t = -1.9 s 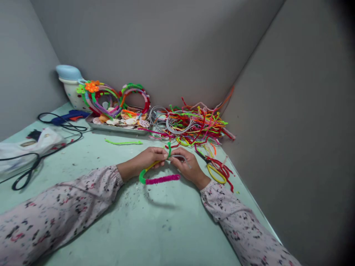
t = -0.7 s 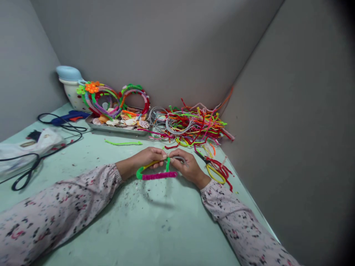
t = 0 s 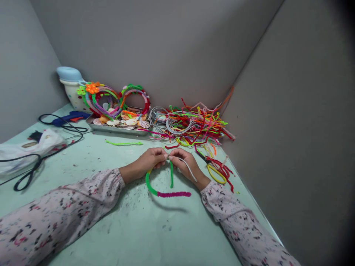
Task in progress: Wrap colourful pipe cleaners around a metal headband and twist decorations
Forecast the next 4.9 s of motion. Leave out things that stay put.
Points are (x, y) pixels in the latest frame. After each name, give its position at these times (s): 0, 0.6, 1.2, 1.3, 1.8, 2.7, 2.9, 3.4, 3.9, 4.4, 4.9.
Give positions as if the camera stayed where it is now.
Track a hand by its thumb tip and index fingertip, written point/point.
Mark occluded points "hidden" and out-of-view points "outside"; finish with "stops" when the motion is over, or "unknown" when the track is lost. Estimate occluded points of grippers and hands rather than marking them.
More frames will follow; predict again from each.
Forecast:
green pipe cleaner: (171, 173) (173, 173) (173, 173) (174, 172) (176, 171) (170, 156) (169, 154) (170, 156) (173, 151) (173, 148) (173, 144)

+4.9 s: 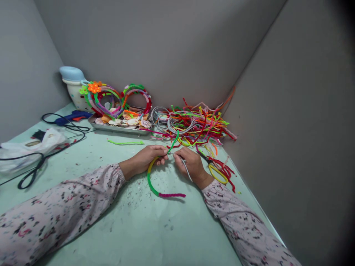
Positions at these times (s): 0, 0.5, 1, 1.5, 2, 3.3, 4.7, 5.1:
green pipe cleaner: (174, 143) (174, 143) (174, 143) (173, 143) (173, 144) (167, 155) (172, 168) (172, 168)

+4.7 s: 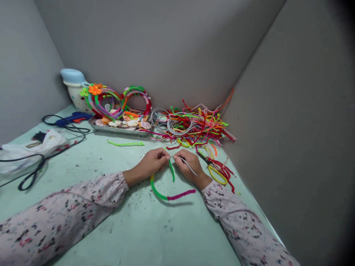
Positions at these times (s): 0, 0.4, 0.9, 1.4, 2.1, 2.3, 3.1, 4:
green pipe cleaner: (172, 170) (172, 169) (172, 167) (174, 168) (171, 160) (171, 157) (170, 157) (173, 147)

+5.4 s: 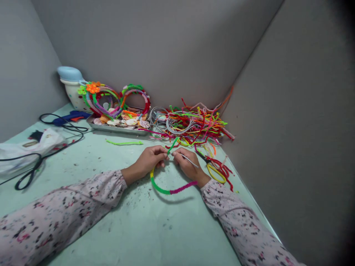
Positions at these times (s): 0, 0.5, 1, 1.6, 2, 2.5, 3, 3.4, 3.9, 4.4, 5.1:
green pipe cleaner: (172, 146) (173, 146) (173, 146) (173, 151) (175, 158) (175, 162) (175, 165) (175, 166) (172, 165) (173, 164) (172, 156)
left hand: (169, 156)/(168, 154) (169, 156)/(168, 154) (170, 154)/(169, 155) (172, 152)/(167, 159) (173, 154)/(168, 160) (172, 155)/(168, 160) (171, 156)/(169, 161) (171, 156)/(169, 160) (168, 158)/(168, 162) (169, 159)/(168, 160) (167, 156)/(167, 158)

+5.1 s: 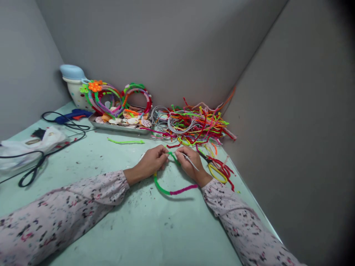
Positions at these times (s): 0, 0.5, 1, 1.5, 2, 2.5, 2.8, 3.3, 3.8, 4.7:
metal headband partly wrapped in pink, green and yellow: (155, 179) (154, 178) (152, 176) (152, 177) (155, 175) (151, 179) (151, 180) (152, 176) stops
green pipe cleaner: (173, 156) (171, 154) (171, 153) (171, 154) (170, 151) (165, 154) (166, 153) (175, 148) (173, 144) (171, 145)

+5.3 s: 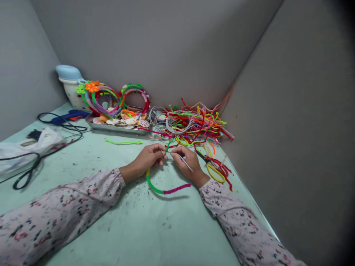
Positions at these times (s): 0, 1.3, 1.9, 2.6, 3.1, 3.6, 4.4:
green pipe cleaner: (169, 145) (171, 147) (170, 151) (169, 152) (170, 158) (169, 161) (169, 160)

